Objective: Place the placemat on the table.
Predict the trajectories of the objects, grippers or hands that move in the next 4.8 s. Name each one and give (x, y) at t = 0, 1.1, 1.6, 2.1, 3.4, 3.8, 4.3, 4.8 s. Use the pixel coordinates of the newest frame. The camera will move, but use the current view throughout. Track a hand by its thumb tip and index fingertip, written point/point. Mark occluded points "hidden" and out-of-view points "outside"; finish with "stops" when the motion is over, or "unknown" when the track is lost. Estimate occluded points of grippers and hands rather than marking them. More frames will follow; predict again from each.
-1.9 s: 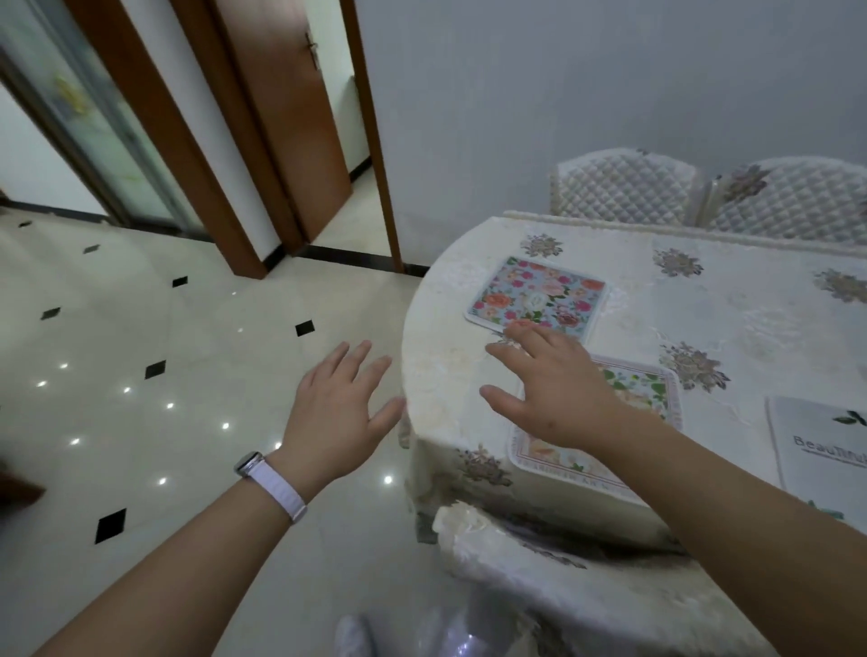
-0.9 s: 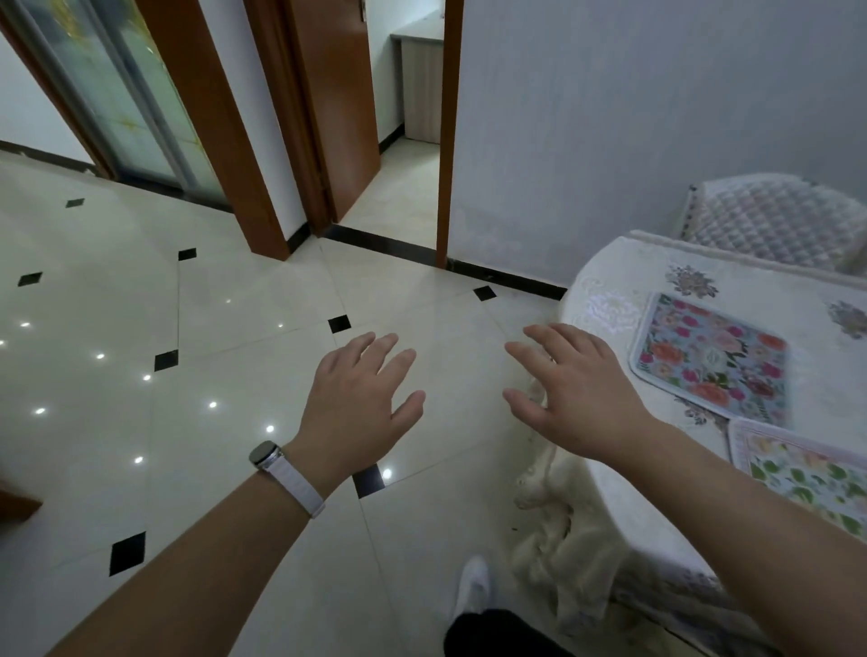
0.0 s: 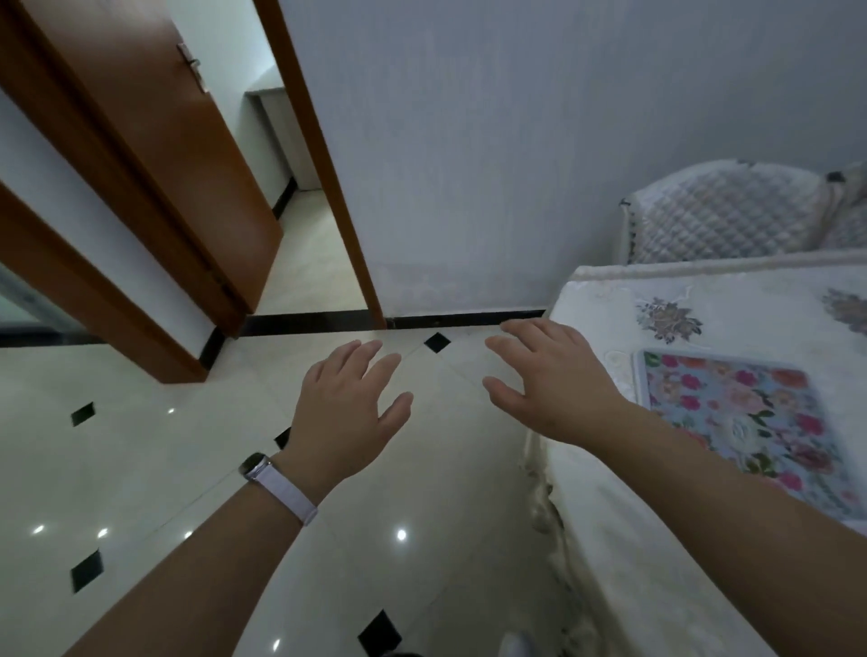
blue placemat with pink and orange roses: (742, 433) (742, 433) (742, 433) (742, 433) (725, 426) (713, 405) (683, 332) (645, 232)
left hand: (405, 395)/(390, 362) (488, 262)/(503, 251) (621, 272)/(632, 263) (683, 332)/(689, 330) (666, 356)/(668, 346) (653, 336)/(650, 328) (624, 277)/(618, 273) (596, 191)/(594, 189)
right hand: (493, 381)/(497, 351) (543, 284)/(578, 283) (681, 291)/(708, 297) (742, 410)/(768, 429) (718, 478)/(736, 482) (705, 454)/(730, 462) (689, 380)/(704, 380) (641, 262)/(657, 263)

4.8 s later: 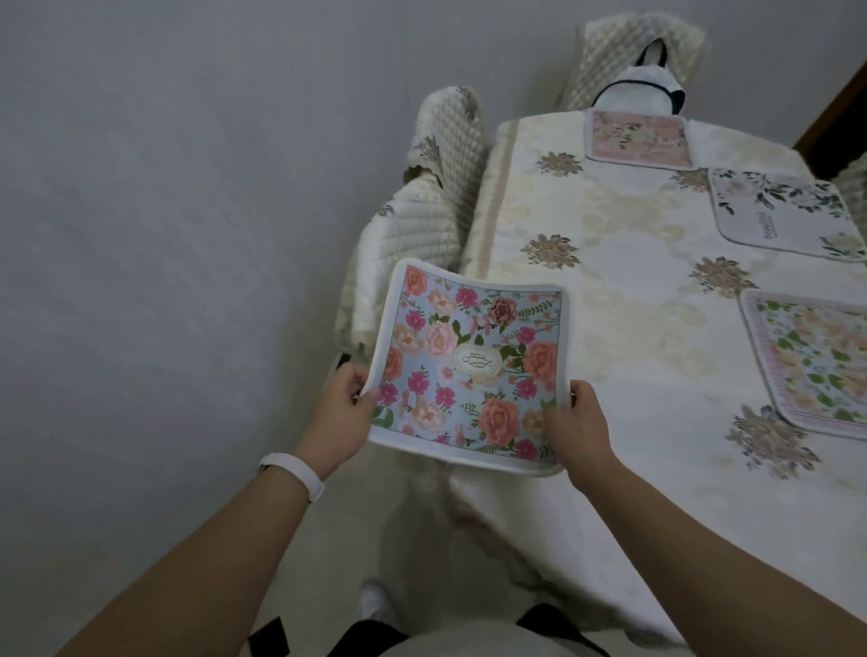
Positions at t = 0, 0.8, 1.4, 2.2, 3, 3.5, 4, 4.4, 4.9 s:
blue placemat with pink and orange roses: (473, 367) (380, 262) (471, 187) (556, 278) (521, 307) (527, 301) (536, 275) (536, 275) (533, 300)
left hand: (375, 389)/(371, 391) (290, 273)/(287, 275) (392, 180)/(389, 177) (512, 237)/(509, 233) (519, 256)/(521, 253) (482, 283)/(501, 274) (508, 247)/(526, 242) (522, 240)/(543, 238) (525, 256)/(542, 261)
right hand: (545, 408)/(553, 391) (451, 308)/(458, 294) (516, 243)/(526, 235) (547, 336)/(562, 331) (478, 353)/(491, 354) (470, 325)/(484, 333) (522, 334)/(533, 345) (506, 327)/(519, 333) (493, 348)/(504, 351)

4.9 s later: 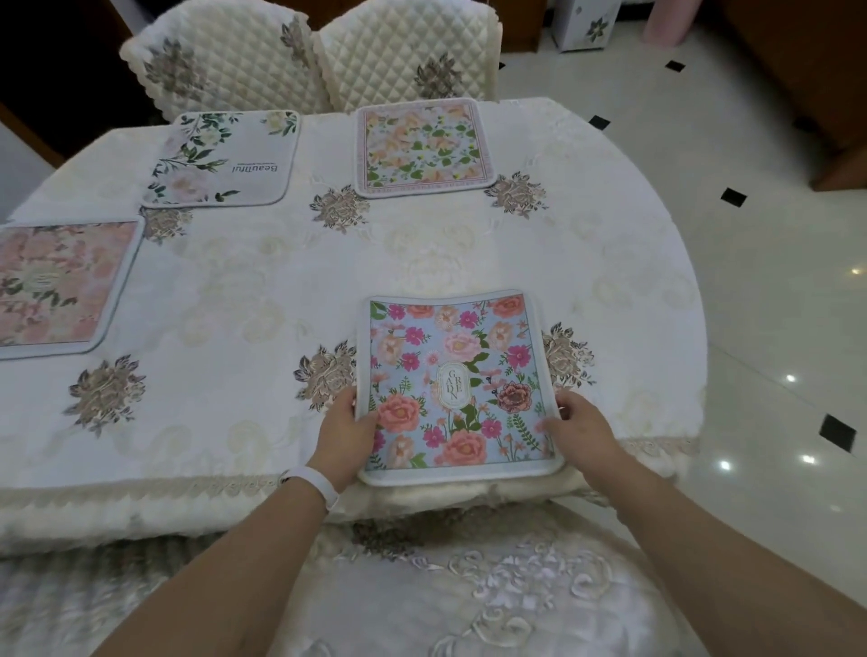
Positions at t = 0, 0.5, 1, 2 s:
left hand: (373, 410)/(376, 384) (379, 444)/(361, 420) (396, 483)/(362, 427) (386, 468)/(354, 423)
right hand: (543, 422)/(540, 408) (539, 435)/(552, 400) (534, 482)/(549, 416) (544, 455)/(547, 414)

